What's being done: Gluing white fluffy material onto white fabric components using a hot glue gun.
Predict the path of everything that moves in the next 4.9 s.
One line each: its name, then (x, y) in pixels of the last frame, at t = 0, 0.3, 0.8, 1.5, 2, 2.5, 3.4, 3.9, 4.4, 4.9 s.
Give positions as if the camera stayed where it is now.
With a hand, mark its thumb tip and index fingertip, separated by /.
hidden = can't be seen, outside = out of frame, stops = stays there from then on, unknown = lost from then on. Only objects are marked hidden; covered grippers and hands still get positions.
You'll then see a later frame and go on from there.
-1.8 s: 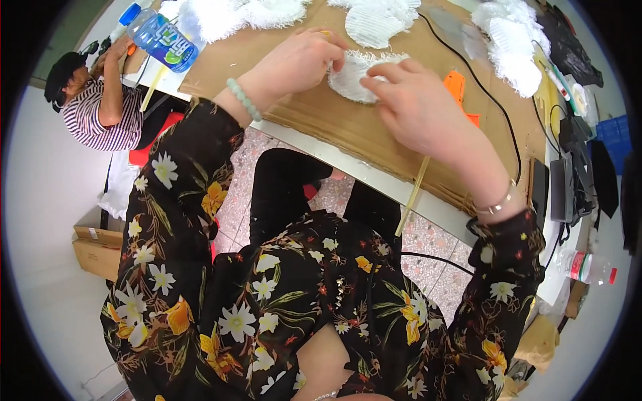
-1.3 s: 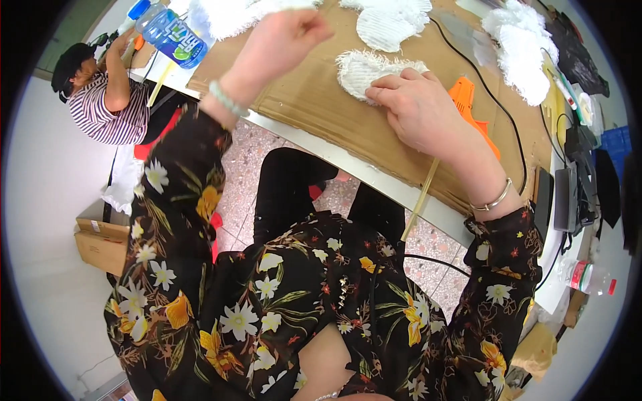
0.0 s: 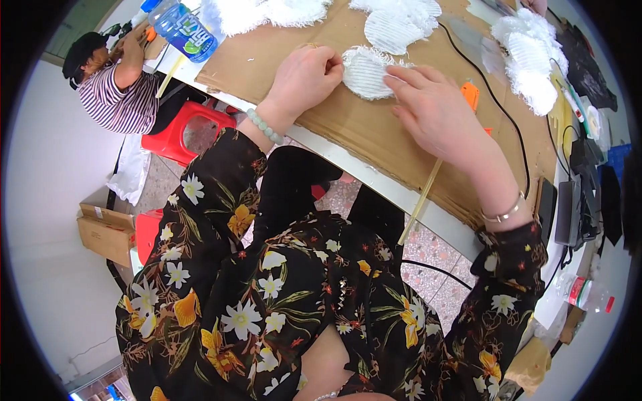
orange hot glue gun: (471, 101) (471, 101) (471, 101) (471, 101) (471, 101) (471, 101) (463, 108) (494, 104) (482, 102) (477, 96)
left hand: (338, 65)/(334, 67) (342, 68)/(343, 67) (314, 78)/(337, 64) (306, 49)/(322, 23) (305, 58)/(326, 26) (326, 61)/(351, 47) (365, 89)/(368, 81) (398, 49)/(392, 51) (416, 57)/(409, 62) (415, 60)/(413, 64)
right hand: (403, 105)/(394, 79) (378, 102)/(369, 82) (379, 99)/(368, 80) (380, 100)/(369, 81) (381, 100)/(368, 80) (380, 97)/(366, 77) (482, 135)/(480, 108) (498, 131)/(483, 108) (486, 128)/(474, 111) (480, 120)/(470, 108)

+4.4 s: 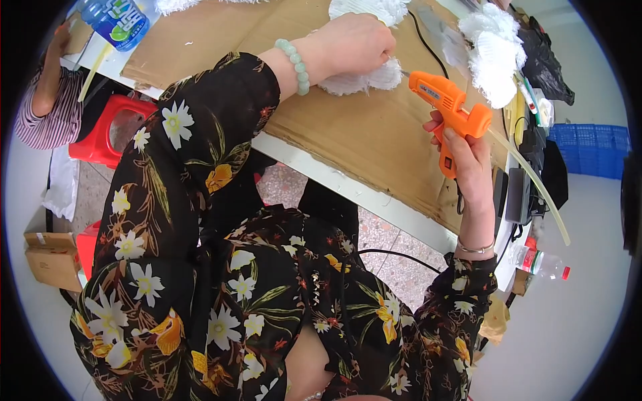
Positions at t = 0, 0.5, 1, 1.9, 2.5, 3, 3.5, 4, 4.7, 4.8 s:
orange hot glue gun: (449, 108) (445, 102) (448, 99) (453, 104) (453, 99) (452, 104) (439, 97) (443, 102) (476, 98) (475, 97)
left hand: (382, 51)/(373, 55) (381, 55)/(377, 58) (380, 59)/(377, 61) (379, 70)/(379, 62) (385, 60)/(390, 46) (383, 54)/(390, 47) (381, 53)/(390, 44) (381, 52)/(394, 47) (381, 39)/(383, 38) (381, 40)/(384, 39)
right hand: (449, 130)/(436, 111) (443, 122)/(432, 107) (447, 120)/(435, 106) (452, 123)/(441, 110) (453, 119)/(440, 112) (452, 125)/(441, 115) (438, 116)/(426, 109) (445, 122)/(432, 111) (487, 113)/(463, 94) (484, 112)/(460, 94)

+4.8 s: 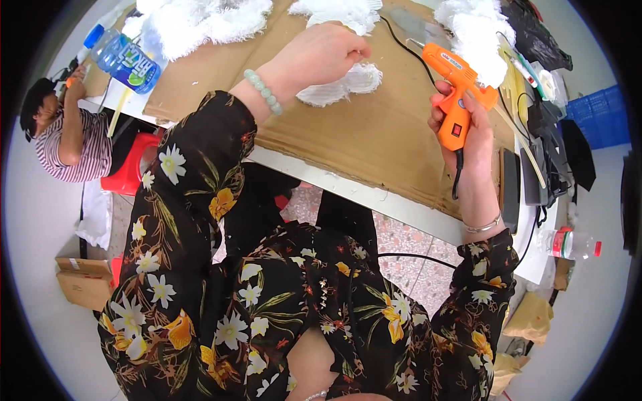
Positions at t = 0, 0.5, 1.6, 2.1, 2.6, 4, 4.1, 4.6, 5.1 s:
orange hot glue gun: (460, 85) (432, 99) (454, 88) (473, 95) (468, 94) (463, 94) (462, 93) (457, 93) (456, 95)
left hand: (361, 54)/(365, 52) (352, 54)/(364, 55) (353, 59)/(369, 60) (363, 61)/(366, 65) (351, 65)/(353, 68) (337, 69)/(347, 73) (333, 69)/(345, 73) (337, 69)/(360, 75) (338, 79)/(343, 76)
right hand: (470, 96)/(445, 86) (434, 114)/(420, 100) (459, 101)/(440, 90) (482, 101)/(458, 88) (473, 97)/(450, 88) (470, 97)/(444, 89) (469, 97)/(443, 89) (465, 96)/(438, 89) (463, 96)/(437, 90)

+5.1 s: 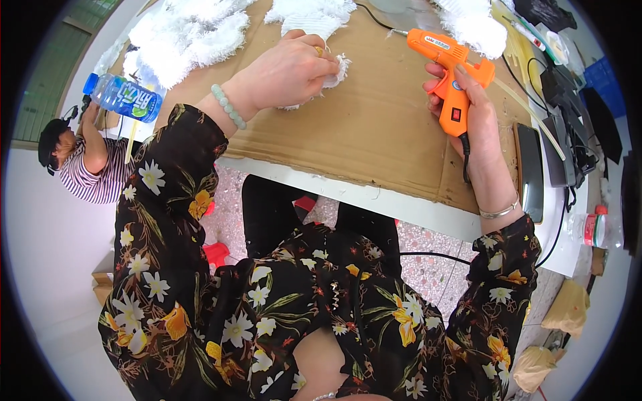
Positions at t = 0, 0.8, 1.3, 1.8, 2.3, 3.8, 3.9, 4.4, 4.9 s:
orange hot glue gun: (453, 66) (449, 63) (448, 65) (446, 63) (442, 61) (440, 74) (430, 69) (451, 69) (446, 72)
white wing-shaped fabric piece: (323, 82) (314, 85) (309, 78) (313, 79) (308, 78) (311, 71) stops
left hand: (325, 78)/(330, 73) (327, 68)/(326, 67) (319, 45)/(326, 34) (324, 71)/(333, 43) (325, 61)/(325, 39) (187, 241)/(189, 225) (191, 250)/(190, 249) (214, 161)/(215, 154) (203, 155)/(205, 151)
right hand: (461, 66)/(432, 65) (455, 63)/(426, 64) (456, 66)/(428, 65) (455, 64)/(428, 65) (453, 64)/(425, 65) (453, 83)/(425, 74) (445, 78)/(419, 68) (463, 72)/(438, 66) (459, 74)/(431, 75)

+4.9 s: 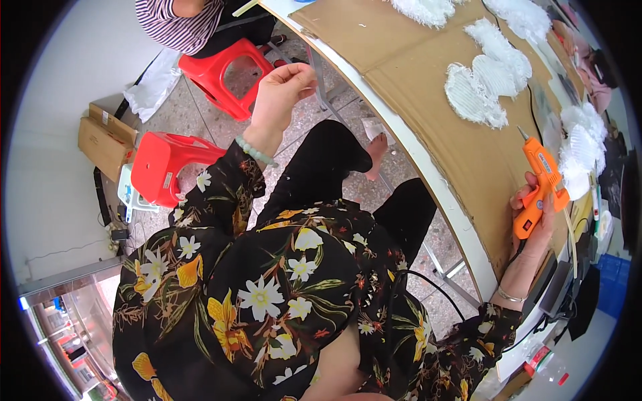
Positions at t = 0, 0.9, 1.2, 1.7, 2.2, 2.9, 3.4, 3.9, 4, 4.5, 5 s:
orange hot glue gun: (544, 180) (541, 183) (541, 179) (539, 179) (538, 179) (537, 179) (537, 178) (537, 178) (538, 174) (539, 176) (537, 150)
left hand: (308, 71)/(309, 68) (334, 56)/(344, 49) (325, 66)/(328, 63) (308, 44)/(315, 45) (305, 32)/(313, 37) (276, 17)/(306, 26) (277, 19)/(299, 19) (284, 36)/(288, 36) (274, 34)/(277, 35) (307, 33)/(304, 14) (452, 95)/(467, 88)
right hand: (551, 191)/(532, 172) (549, 194)/(532, 173) (550, 188)/(534, 167) (550, 190)/(530, 170) (551, 189)/(528, 169) (549, 191)/(530, 168) (549, 191)/(526, 170) (551, 188)/(529, 166) (550, 187)/(529, 166) (552, 186)/(524, 168) (551, 158)/(529, 143)

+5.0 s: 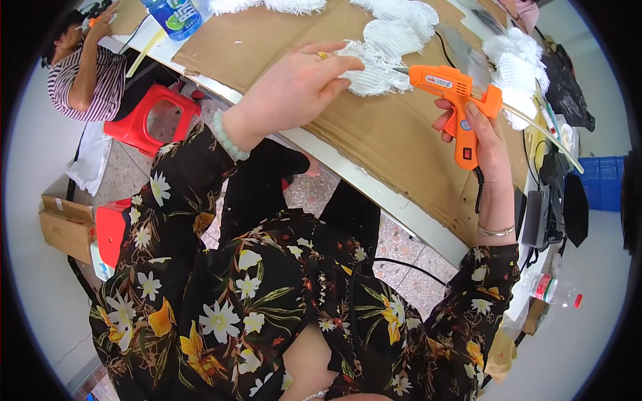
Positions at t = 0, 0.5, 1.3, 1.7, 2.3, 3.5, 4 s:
orange hot glue gun: (456, 97) (449, 100) (442, 100) (442, 98) (440, 100) (425, 99) (430, 103)
left hand: (345, 80)/(358, 67) (364, 94)/(367, 82) (363, 89)/(368, 82) (361, 85)/(366, 82) (357, 78)/(368, 76) (360, 63)/(377, 64) (360, 62)/(376, 63)
right hand: (473, 100)/(447, 93) (460, 107)/(442, 100) (449, 107)/(436, 97) (449, 106)/(434, 99) (447, 110)/(433, 106) (428, 114)/(421, 109) (431, 119)/(425, 113)

